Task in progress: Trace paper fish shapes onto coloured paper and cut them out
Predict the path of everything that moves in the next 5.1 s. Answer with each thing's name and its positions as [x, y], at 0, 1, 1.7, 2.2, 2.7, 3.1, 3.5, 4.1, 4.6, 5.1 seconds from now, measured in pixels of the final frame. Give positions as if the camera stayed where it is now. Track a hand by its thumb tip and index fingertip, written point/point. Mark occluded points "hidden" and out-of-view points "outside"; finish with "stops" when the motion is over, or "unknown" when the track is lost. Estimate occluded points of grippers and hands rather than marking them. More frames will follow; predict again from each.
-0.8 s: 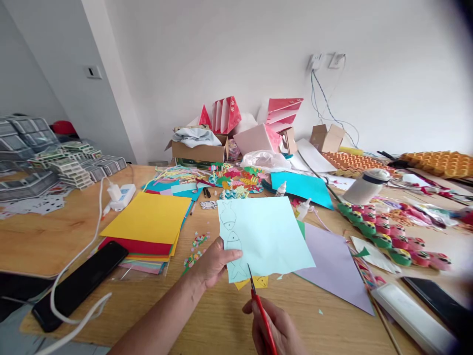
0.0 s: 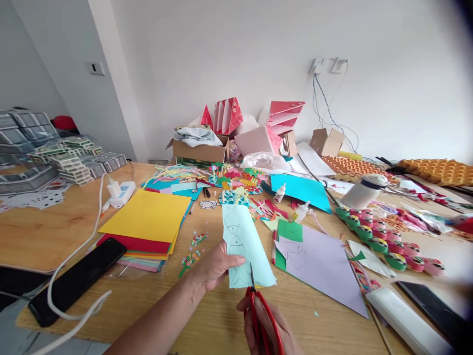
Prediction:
light blue paper with fish outlines: [245, 247] [248, 248] [248, 250] [249, 252] [247, 251] [247, 251] [247, 253] stops
red-handled scissors: [259, 310] [260, 310] [259, 312] [259, 312] [257, 308] [257, 307] [256, 311] [266, 315] [256, 307] [253, 301]
left hand: [249, 262]/[253, 246] [252, 263]/[253, 248] [250, 264]/[251, 248] [252, 269]/[252, 252] [251, 266]/[250, 251] [250, 265]/[248, 251] [248, 261]/[246, 250] [242, 261]/[242, 251] [239, 264]/[239, 255] [240, 265]/[241, 255]

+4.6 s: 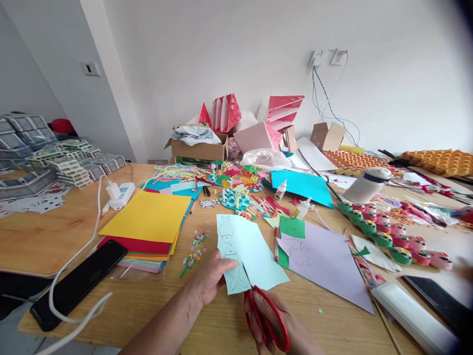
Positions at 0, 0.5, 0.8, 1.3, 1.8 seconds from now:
right hand: [253, 287]/[245, 311] [249, 281]/[241, 302] [247, 283]/[243, 306] [246, 286]/[244, 309] [250, 280]/[236, 296]

